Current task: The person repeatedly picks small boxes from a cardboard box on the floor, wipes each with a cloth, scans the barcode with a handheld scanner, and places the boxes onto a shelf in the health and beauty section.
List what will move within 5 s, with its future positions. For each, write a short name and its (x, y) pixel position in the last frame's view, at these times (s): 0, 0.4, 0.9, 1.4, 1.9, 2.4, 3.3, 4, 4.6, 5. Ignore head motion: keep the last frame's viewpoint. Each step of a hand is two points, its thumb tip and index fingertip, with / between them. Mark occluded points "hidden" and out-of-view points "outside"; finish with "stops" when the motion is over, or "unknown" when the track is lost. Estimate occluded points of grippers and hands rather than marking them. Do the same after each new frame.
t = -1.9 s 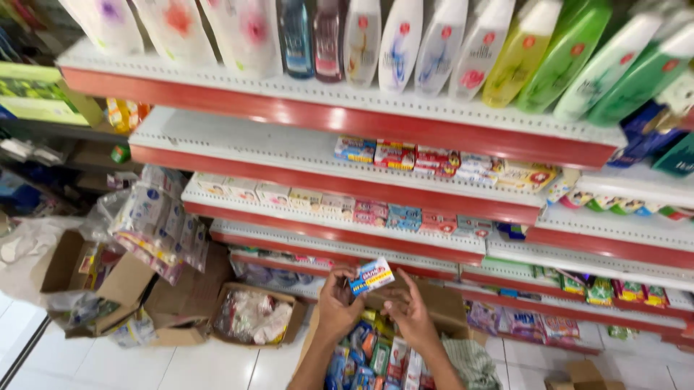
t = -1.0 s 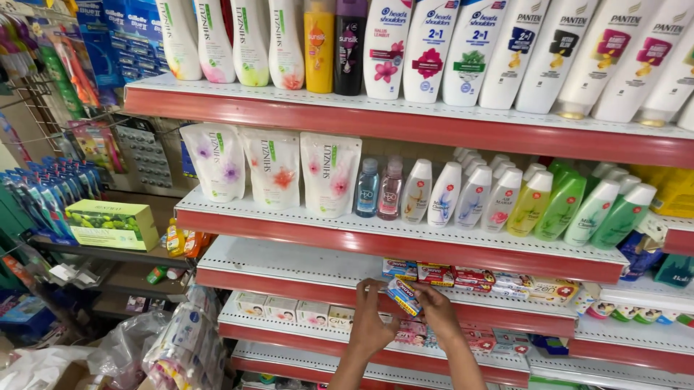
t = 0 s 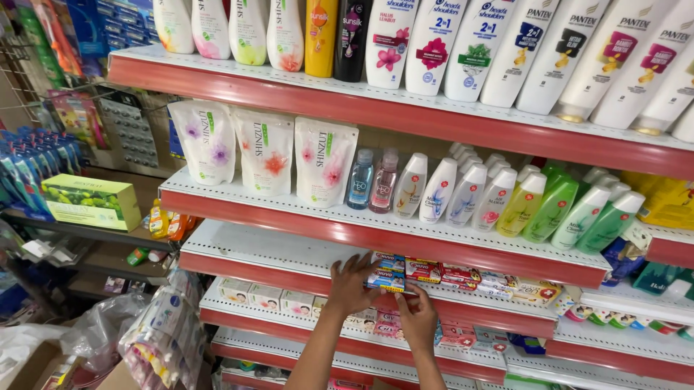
blue and white Nuvo soap box: (386, 282) (386, 272) (398, 269) (396, 269) hidden hidden hidden hidden hidden hidden
left hand: (383, 295)/(378, 261) (384, 282)/(374, 250) (399, 285)/(393, 249) (400, 281)/(394, 250) (409, 283)/(405, 254) (407, 285)/(405, 256) outside outside outside outside
right hand: (398, 296)/(405, 285) (399, 291)/(407, 281) (411, 286)/(423, 271) (410, 287)/(422, 274) (410, 291)/(423, 278) (408, 292)/(420, 285) outside outside outside outside

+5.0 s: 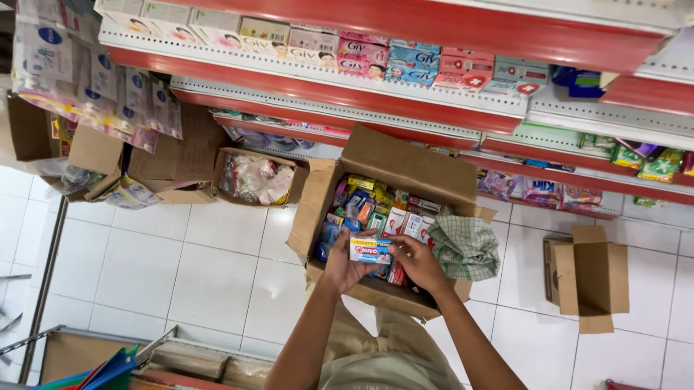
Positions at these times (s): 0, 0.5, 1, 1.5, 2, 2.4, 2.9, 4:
blue and white Nuvo soap box: (370, 250) (385, 246) (388, 231) (391, 214) (379, 219) (369, 223) (361, 239) (363, 208)
green checked cloth: (465, 246) (466, 240) (386, 210) (445, 209) (396, 202) (392, 226) (461, 253) (465, 268)
black handheld barcode scanner: (425, 288) (425, 288) (425, 288) (425, 288) (425, 288) (425, 288) (425, 288) (377, 273)
left hand: (346, 229)/(374, 230) (361, 232)/(386, 230) (382, 222)/(399, 216) (384, 205)/(390, 197) (382, 208)/(407, 206) (365, 205)/(397, 207) (336, 223)/(375, 218) (337, 194)/(365, 187)
right hand: (390, 249)/(388, 242) (467, 252)/(478, 246) (385, 238)/(396, 229) (442, 211)/(436, 202) (397, 223)/(406, 200) (396, 256)/(400, 238) (436, 282)/(443, 259) (372, 311)/(374, 276)

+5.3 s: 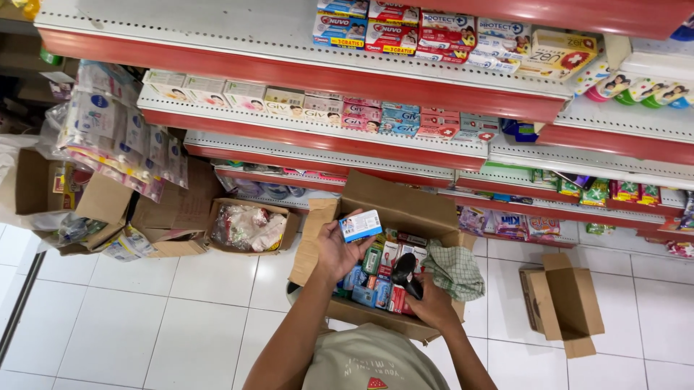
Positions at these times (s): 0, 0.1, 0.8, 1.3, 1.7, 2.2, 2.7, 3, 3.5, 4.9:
blue and white Nuvo soap box: (360, 225) (360, 226) (339, 214) (347, 101) (349, 36) (345, 46) (345, 45) (339, 47) stops
black handheld barcode scanner: (408, 275) (410, 282) (415, 306) stops
left hand: (336, 220)/(362, 210) (337, 223)/(361, 211) (322, 210)/(343, 194) (335, 116)/(311, 91) (330, 51)/(316, 23) (331, 64)/(315, 32) (325, 60)/(314, 33) (317, 135)/(304, 112) (342, 279)/(345, 267) (344, 269)/(330, 254)
right hand: (408, 299)/(419, 276) (413, 305)/(423, 282) (361, 252)/(368, 219) (354, 121)/(374, 87) (358, 52)/(378, 25) (362, 62)/(371, 41) (360, 60)/(370, 38) (379, 155)/(388, 142) (364, 309)/(374, 295) (366, 286)/(368, 269)

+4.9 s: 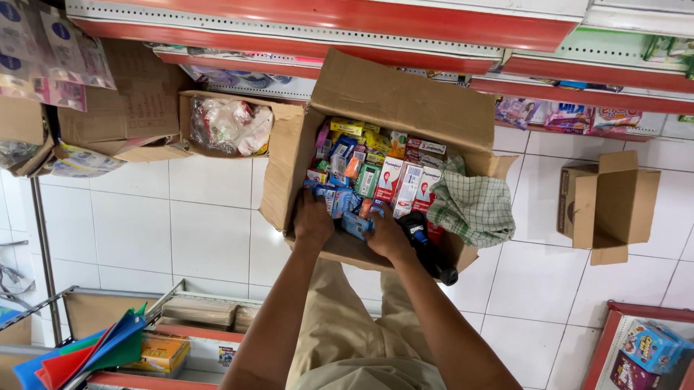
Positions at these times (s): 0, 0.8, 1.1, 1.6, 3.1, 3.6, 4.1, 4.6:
blue and white Nuvo soap box: hidden hidden hidden (346, 174) (343, 222) (317, 201) (291, 181) hidden
green checked cloth: (473, 207) (473, 207) (473, 207) (473, 207) (413, 163) (300, 256) (237, 244) (276, 285)
left hand: (337, 213)/(320, 195) (355, 186)/(350, 171) (355, 189)/(353, 170) (347, 189)/(336, 180) (320, 207)/(359, 212) (272, 203)/(304, 193) (236, 191)/(279, 176) (285, 290)/(331, 236)
right hand: (365, 233)/(369, 212) (369, 242)/(370, 235) (368, 242)/(369, 237) (371, 244)/(371, 239) (416, 210)/(429, 206) (319, 280)/(332, 260) (251, 276)/(245, 259) (293, 303)/(296, 273)

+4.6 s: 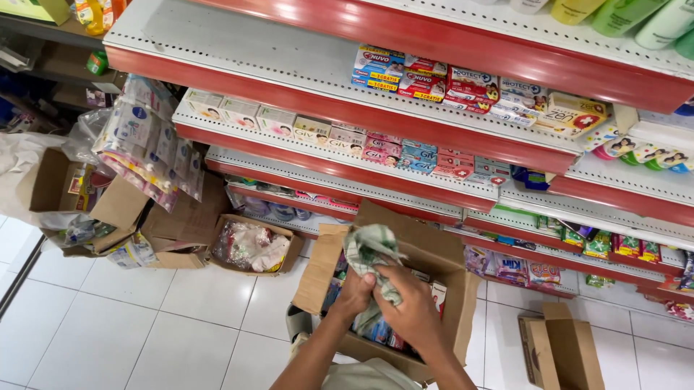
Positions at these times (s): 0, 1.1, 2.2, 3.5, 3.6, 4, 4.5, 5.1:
blue and white Nuvo soap box: hidden (374, 271) (361, 234) (368, 224) (367, 222) (368, 233) (378, 256) (373, 212)
green checked cloth: (373, 263) (471, 289) (457, 304) stops
black handheld barcode scanner: (424, 339) (424, 339) (409, 299) (383, 269) (381, 270) (424, 306) (423, 324) hidden
left hand: (370, 276)/(390, 256) (352, 262)/(375, 255) (357, 244)/(358, 239) (375, 233)/(364, 226) (373, 232)/(363, 225) (370, 244)/(363, 238) (368, 257)/(379, 261) (342, 195)/(359, 199)
right hand: (373, 285)/(377, 266) (447, 322)/(458, 296) (422, 322)/(411, 300) (370, 303)/(375, 296) (373, 304)/(375, 282) (429, 326)/(440, 305) (422, 341)/(432, 328) (389, 210)/(401, 193)

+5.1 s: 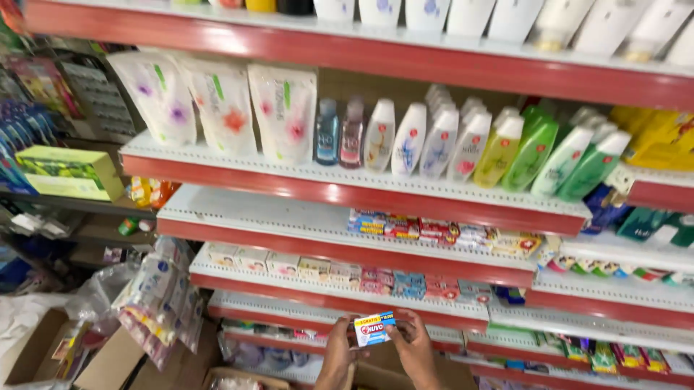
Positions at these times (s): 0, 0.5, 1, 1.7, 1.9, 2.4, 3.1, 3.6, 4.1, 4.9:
blue and white Nuvo soap box: (374, 329) (373, 239) (371, 235) (370, 225) (373, 222) (373, 224) (371, 222) hidden hidden hidden
left hand: (345, 316)/(360, 319) (361, 253)/(352, 237) (359, 247)/(352, 233) (360, 233)/(351, 220) (364, 233)/(352, 209) (362, 234)/(359, 211) (342, 243)/(336, 217) outside/(346, 378) outside/(342, 369) outside/(340, 365)
right hand: (388, 327)/(396, 311) (383, 252)/(394, 236) (382, 247)/(393, 234) (388, 236)/(392, 231) (389, 235)/(394, 230) (388, 236)/(392, 231) (412, 288)/(414, 282) outside outside outside

